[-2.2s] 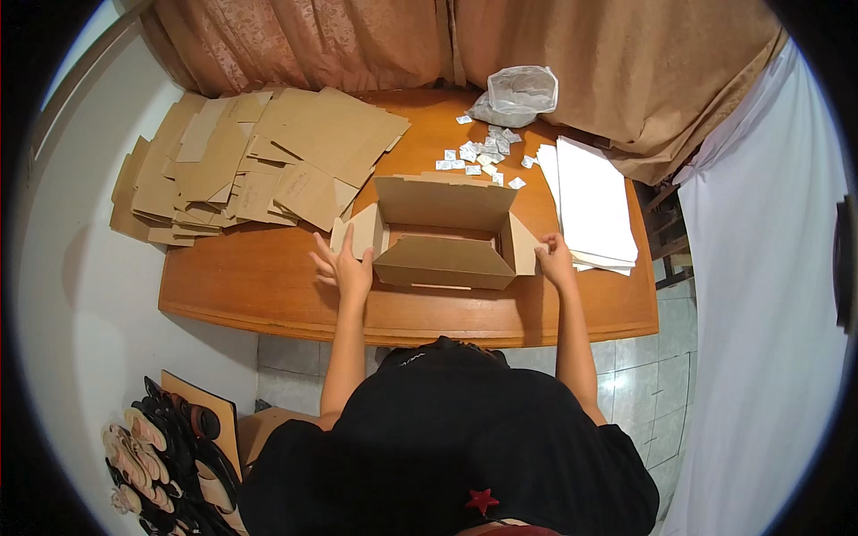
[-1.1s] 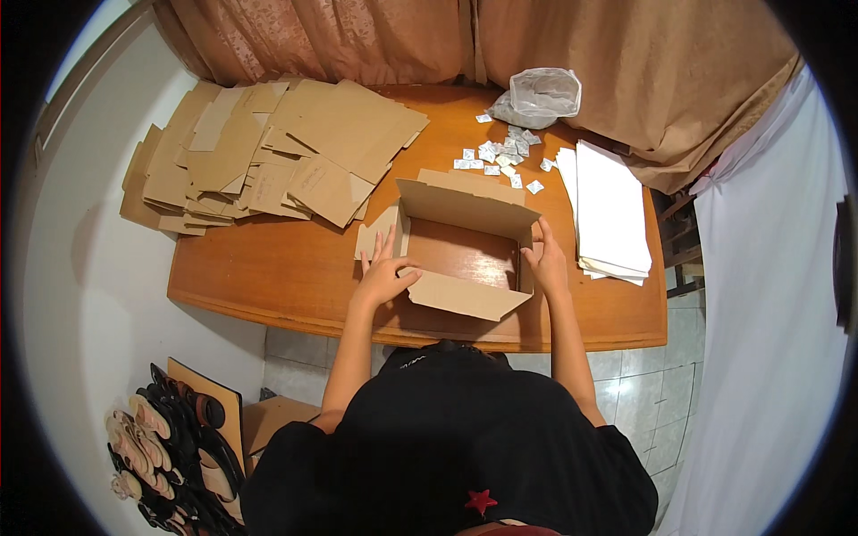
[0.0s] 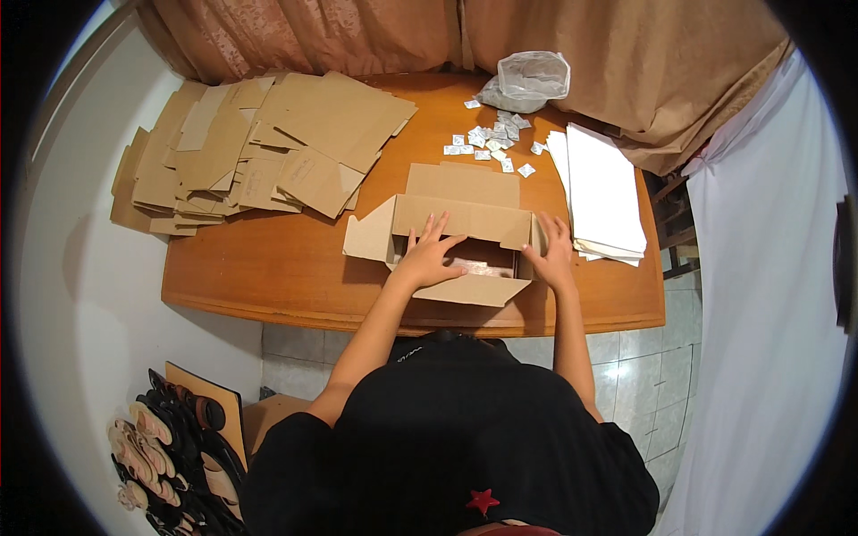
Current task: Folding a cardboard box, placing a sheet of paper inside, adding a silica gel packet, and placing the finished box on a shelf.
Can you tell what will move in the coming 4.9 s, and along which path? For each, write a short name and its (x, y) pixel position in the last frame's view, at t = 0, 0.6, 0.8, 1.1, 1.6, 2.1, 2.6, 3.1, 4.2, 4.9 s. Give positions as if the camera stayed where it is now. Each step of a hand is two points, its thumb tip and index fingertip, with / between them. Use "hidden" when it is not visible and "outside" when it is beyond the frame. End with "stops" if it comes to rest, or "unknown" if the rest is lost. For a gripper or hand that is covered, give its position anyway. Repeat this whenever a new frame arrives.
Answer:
brown cardboard box: (461, 241) (456, 244) (455, 244) (454, 242) (453, 239) (454, 241) (455, 231) (456, 226) (425, 173) (457, 227)
left hand: (462, 274)/(462, 240) (464, 270)/(451, 234) (464, 269)/(450, 233) (457, 264)/(446, 236) (398, 239)/(375, 215) (444, 283)/(430, 249) (433, 266)/(422, 247) (425, 238)/(403, 212) (431, 204)/(370, 178) (471, 251)/(470, 234)
right hand: (524, 251)/(543, 219) (501, 248)/(510, 217) (491, 247)/(509, 209) (486, 241)/(512, 205) (484, 237)/(500, 201) (482, 235)/(500, 200) (491, 222)/(505, 201) (490, 237)/(504, 204) (494, 211)/(497, 198) (523, 227)/(520, 219)

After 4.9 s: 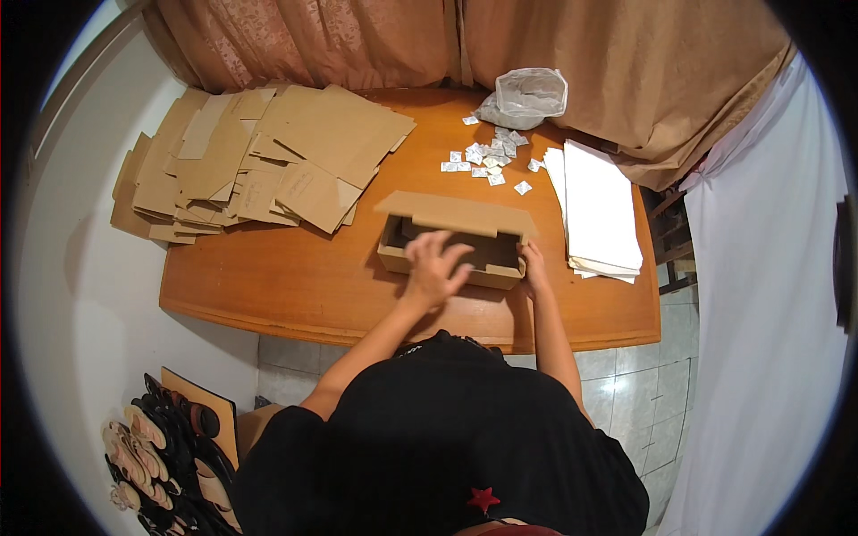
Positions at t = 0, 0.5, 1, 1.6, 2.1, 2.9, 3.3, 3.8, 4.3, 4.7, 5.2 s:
left hand: (465, 269)/(464, 252) (432, 224)/(426, 195) (486, 230)/(481, 208) (560, 249)/(562, 234) (572, 236)/(568, 238) (572, 242)/(565, 243) (574, 241)/(565, 241) (567, 235)/(553, 226) (589, 235)/(573, 230) (577, 227)/(565, 235) (588, 213)/(581, 218)
right hand: (519, 245)/(515, 237) (519, 244)/(517, 226) (552, 248)/(562, 241) (580, 246)/(580, 250) (581, 251)/(584, 252) (578, 255)/(580, 256) (573, 258)/(580, 263) (595, 255)/(595, 260) (584, 256)/(591, 263) (569, 261)/(573, 261) (546, 293)/(554, 298)

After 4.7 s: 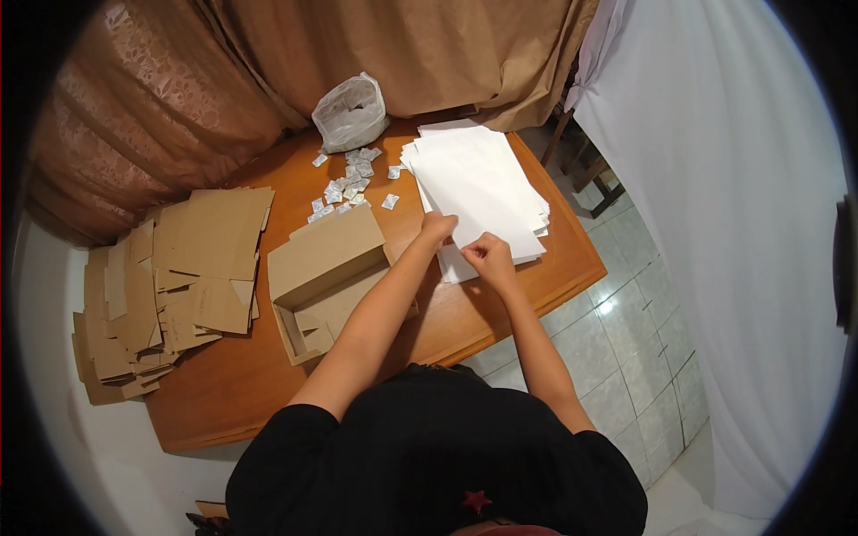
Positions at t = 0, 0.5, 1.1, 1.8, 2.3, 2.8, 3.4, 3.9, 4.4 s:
white sheet of paper: (475, 185) (480, 196) (434, 199) (356, 281) (337, 300) (336, 293) (337, 284) stops
left hand: (463, 210)/(458, 222) (462, 195)/(459, 202) (394, 207)/(397, 191) (328, 306)/(319, 294) (310, 321)/(286, 300) (309, 319)/(299, 301) (385, 320)/(369, 303) (385, 313)/(369, 306) (369, 320)/(360, 320)
right hand: (463, 252)/(468, 249) (452, 296)/(463, 297) (454, 248)/(463, 221) (416, 241)/(418, 222) (367, 267)/(362, 243) (375, 270)/(369, 231) (350, 268)/(344, 244) unknown

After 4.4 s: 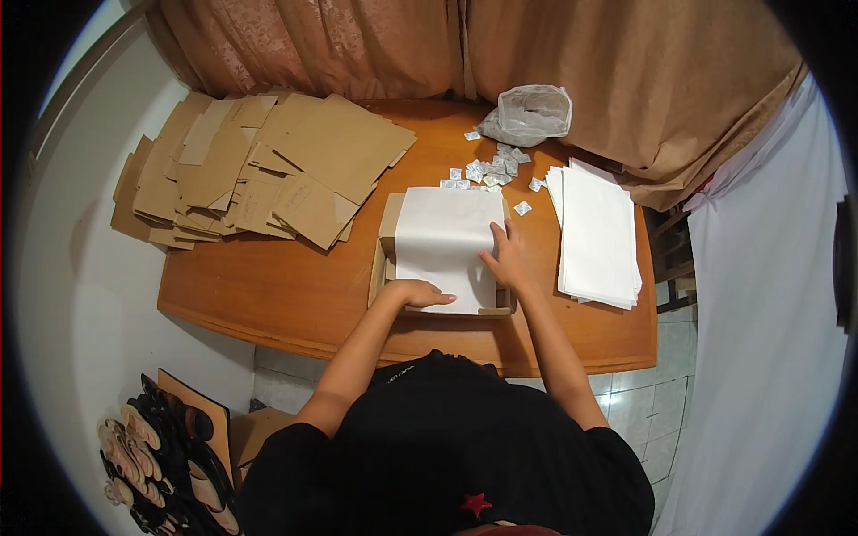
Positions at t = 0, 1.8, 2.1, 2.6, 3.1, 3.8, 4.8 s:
white sheet of paper: (448, 251) (441, 250) (439, 252) (441, 253) (446, 240) (439, 259) (444, 278)
silica gel packet: (521, 208) (464, 256) (435, 282) (435, 282) (435, 282) (435, 282) hidden
left hand: (456, 300)/(438, 296) (400, 229)/(390, 217) (400, 223)/(388, 213) (414, 211)/(397, 205) (408, 217)/(401, 206) (386, 226)/(387, 218) (387, 274)/(379, 247)
right hand: (482, 251)/(494, 224) (477, 245)/(475, 234) (482, 229)/(487, 217) (480, 218)/(497, 217) (491, 227)/(492, 221) (503, 241)/(502, 231) (495, 275)/(510, 250)

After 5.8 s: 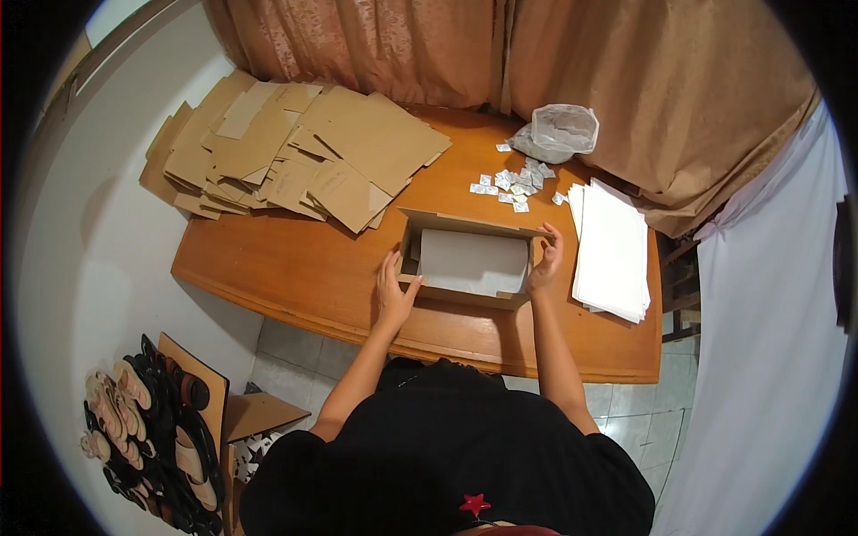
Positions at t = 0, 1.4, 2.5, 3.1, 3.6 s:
brown cardboard box: (466, 260) (457, 263) (368, 246) hidden hidden
left hand: (419, 277)/(397, 254) (411, 268)/(395, 252) (369, 308)/(337, 265) unknown
right hand: (552, 243)/(545, 227) (502, 307)/(510, 291) (415, 321)/(436, 273) (126, 51)/(148, 3) unknown

